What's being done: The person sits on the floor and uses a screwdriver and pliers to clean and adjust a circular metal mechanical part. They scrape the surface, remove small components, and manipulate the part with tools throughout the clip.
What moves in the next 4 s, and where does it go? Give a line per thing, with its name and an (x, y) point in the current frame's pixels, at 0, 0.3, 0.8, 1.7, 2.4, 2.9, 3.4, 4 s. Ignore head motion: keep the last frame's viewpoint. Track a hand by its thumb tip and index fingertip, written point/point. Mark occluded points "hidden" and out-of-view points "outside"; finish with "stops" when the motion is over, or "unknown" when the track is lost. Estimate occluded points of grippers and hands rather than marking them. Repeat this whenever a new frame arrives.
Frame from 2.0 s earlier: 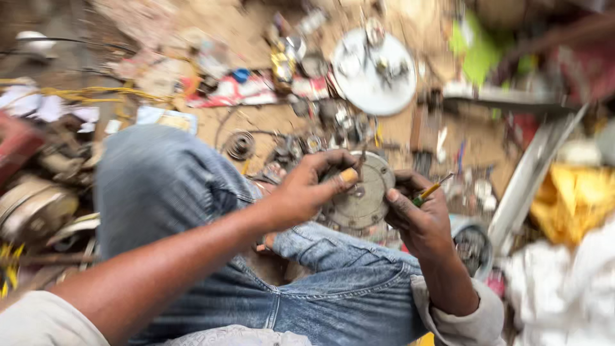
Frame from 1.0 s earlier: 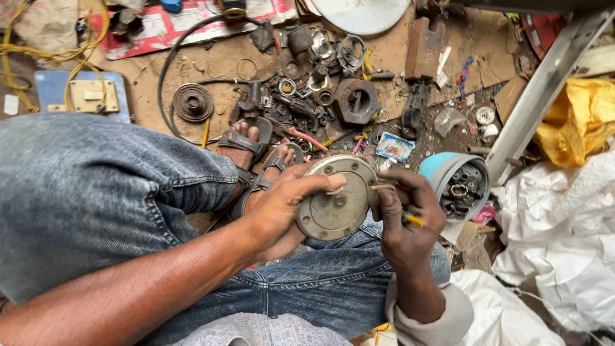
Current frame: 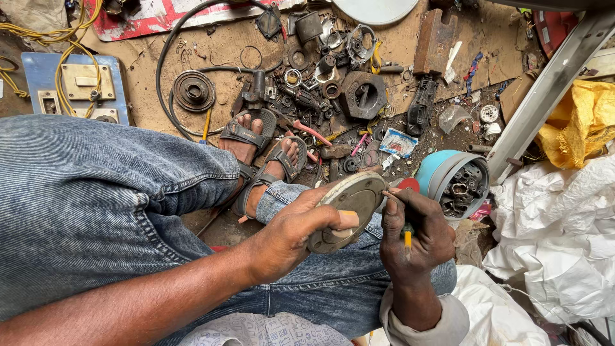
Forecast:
round metal disc part: (348, 211) (349, 209) (346, 210) (333, 219) (330, 211) (326, 212) (325, 204) (332, 213)
green and yellow screwdriver: (407, 236) (400, 236) (388, 239) (378, 243) (375, 243) (428, 239) (429, 253) (414, 261)
thin rusty metal rod: (388, 194) (385, 193) hidden hidden hidden (393, 199) (380, 194) (368, 199)
left hand: (344, 217)/(360, 192) (354, 237)/(370, 210) (346, 248)/(371, 180) (330, 229)/(341, 228) (325, 219)/(353, 194) (318, 212)/(338, 210) (320, 205)/(340, 208) (332, 215)/(348, 198)
right hand: (394, 198)/(401, 191) (389, 199)/(397, 192) (379, 195)/(383, 191) (372, 204)/(372, 194) (365, 202)/(367, 185) (396, 193)/(398, 185) (393, 203)/(401, 200) (384, 209)/(391, 201)

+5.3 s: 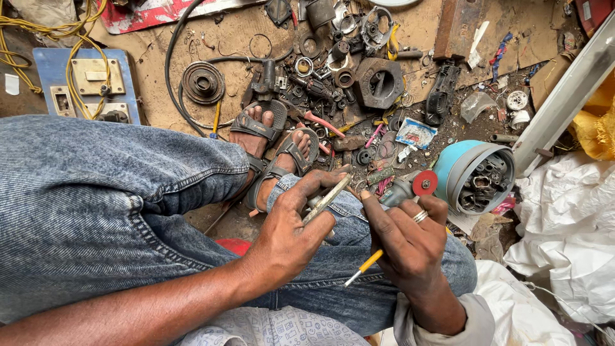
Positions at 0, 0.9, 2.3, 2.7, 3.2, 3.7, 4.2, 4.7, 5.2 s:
round metal disc part: (328, 199) (325, 200) (333, 199) (333, 205) (331, 195) (327, 193) (332, 175) (325, 180) (314, 177)
green and yellow screwdriver: (371, 260) (367, 259) (418, 257) (400, 265) (394, 279) (369, 291) (366, 265) (339, 281) (327, 283)
thin rusty metal rod: (355, 193) (348, 195) (371, 202) (350, 215) (334, 233) (323, 232) (321, 224) (314, 224) (304, 222)
left hand: (328, 218)/(345, 184) (327, 212)/(340, 195) (303, 160)/(339, 166) (298, 160)/(340, 163) (288, 155)/(305, 138) (302, 164)/(332, 159) (320, 175)/(343, 155) (306, 171)/(326, 158) (292, 167)/(312, 149)
right hand: (368, 217)/(369, 192) (368, 213)/(357, 189) (384, 208)/(380, 197) (361, 223)/(361, 211) (346, 239)/(348, 230) (335, 244)/(334, 229) (332, 234)/(328, 220) (325, 241)/(325, 222) (322, 232)/(319, 216)

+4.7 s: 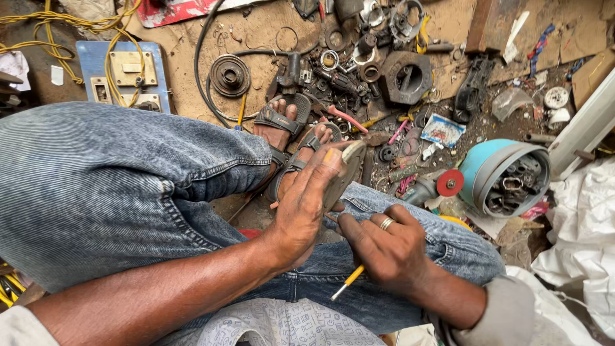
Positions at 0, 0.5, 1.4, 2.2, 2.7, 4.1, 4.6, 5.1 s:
round metal disc part: (344, 174) (333, 171) (344, 165) (347, 170) (353, 169) (326, 164) (346, 196) (347, 197)
green and yellow screwdriver: (355, 275) (342, 276) (416, 244) (417, 247) (412, 240) (412, 224) (449, 233) (436, 232)
thin rusty metal rod: (332, 217) (322, 215) (361, 203) (366, 197) (365, 196) (362, 188) (399, 180) (390, 181)
left hand: (326, 164)/(346, 152) (312, 160)/(332, 142) (300, 134)/(350, 128) (337, 170)/(357, 125) (352, 207)/(390, 127) (314, 149)/(346, 111) (321, 154)/(370, 155) (328, 162)/(375, 170)
right hand: (342, 234)/(343, 216) (340, 225)/(337, 209) (372, 205)/(367, 199) (382, 206)/(379, 194) (376, 204)/(373, 195) (379, 195)/(373, 187) (410, 189)/(414, 178) (401, 191)/(401, 179)

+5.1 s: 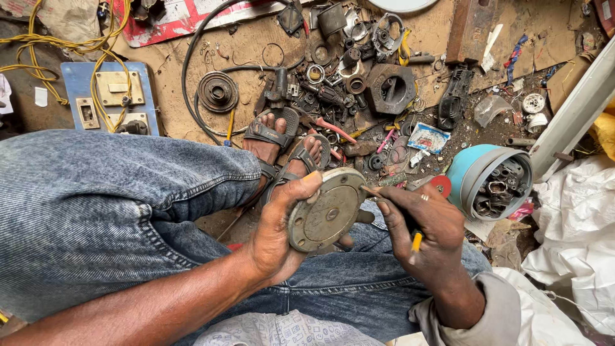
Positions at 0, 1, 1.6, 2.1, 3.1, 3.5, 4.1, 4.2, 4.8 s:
round metal disc part: (328, 210) (344, 211) (346, 188) (356, 209) (343, 221) (341, 229) (337, 227) (333, 237) (321, 230)
green and yellow screwdriver: (417, 241) (429, 197) (457, 208) (440, 199) (414, 214) (406, 213) (402, 215) (406, 215) (308, 74)
thin rusty metal rod: (371, 192) (389, 191) (419, 179) (408, 175) (388, 167) (373, 172) (366, 176) hidden hidden
left hand: (306, 177)/(355, 181) (369, 259)/(337, 149) (347, 207)/(347, 180) (351, 228)/(357, 187) (355, 223)/(350, 212) (337, 198)/(346, 218) (357, 225)/(345, 216) (353, 226)/(343, 222) (341, 205)/(330, 213)
right hand: (382, 202)/(381, 190) (384, 199)/(370, 192) (409, 185)/(413, 169) (399, 186)/(392, 169) (367, 212)/(373, 184) (361, 222)/(370, 199) (365, 214)/(362, 203) (379, 204)/(364, 191) (298, 77)/(300, 70)

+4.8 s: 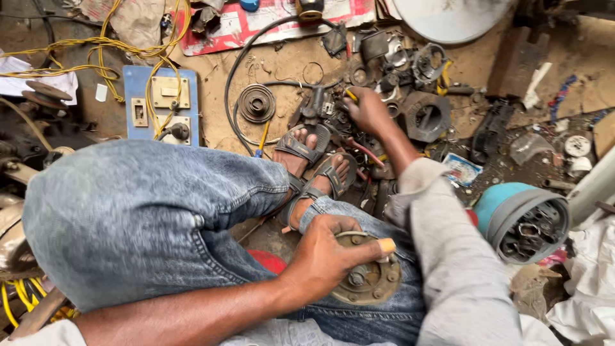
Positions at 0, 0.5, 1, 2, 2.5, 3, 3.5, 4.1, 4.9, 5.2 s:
round metal disc part: (362, 269) (351, 240) (359, 233) (374, 262) (370, 258) (371, 235) (379, 235) (380, 254) (379, 285) (379, 285)
green and yellow screwdriver: (350, 95) (284, 83) (288, 88) stops
pink-handled pliers: (354, 145) (354, 145) (354, 145) (354, 145) (354, 145) (370, 144) (391, 145) (565, 273) (452, 253) (446, 258)
left hand: (386, 247)/(372, 252) (365, 218)/(357, 232) (348, 198)/(359, 188) (387, 236)/(387, 225) (381, 228)/(380, 225) (373, 206)/(378, 203) (377, 205)/(382, 203) (391, 229)/(393, 214) (401, 252)/(411, 244) (401, 251)/(411, 243)
right hand: (343, 100)/(345, 92) (293, 89)/(290, 71) (380, 109)/(377, 94) (412, 243)/(413, 230) (450, 192)/(448, 182) (393, 167)/(391, 145) (406, 166)/(407, 161) (498, 291)/(485, 261) (450, 267)/(431, 243) (447, 271)/(425, 247)

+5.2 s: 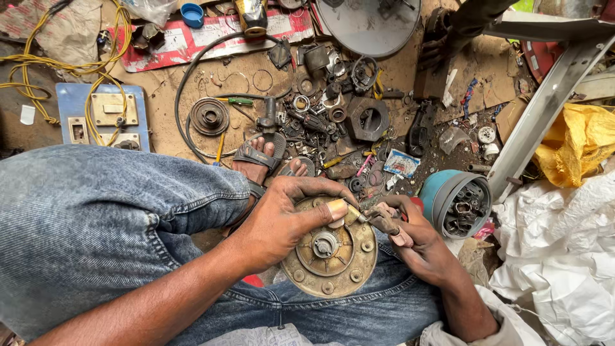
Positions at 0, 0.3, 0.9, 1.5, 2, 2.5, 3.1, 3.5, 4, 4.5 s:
round metal disc part: (328, 247) (325, 246) (321, 237) (326, 235) (318, 239) (318, 242) (321, 245) (311, 253) (306, 262) (313, 270)
pink-handled pliers: (390, 227) (389, 225) (388, 220) (391, 228) (381, 226) (380, 228) (384, 225) (378, 227) (379, 233) (388, 244)
left hand: (342, 211)/(351, 206) (340, 209)/(350, 205) (335, 209)/(344, 199) (341, 206)/(343, 200) (334, 201)/(336, 203) (335, 204)/(335, 203) (334, 196)/(339, 199) (336, 203)/(333, 209) (337, 201)/(336, 218) (344, 208)/(349, 232)
right hand: (391, 237)/(371, 219) (389, 235)/(372, 223) (385, 239)/(383, 227) (389, 258)/(384, 262) (377, 256)/(371, 244) (376, 257)/(371, 242) (377, 245)/(377, 236) (377, 244)/(374, 223) (382, 242)/(387, 230) (388, 240)/(394, 227)

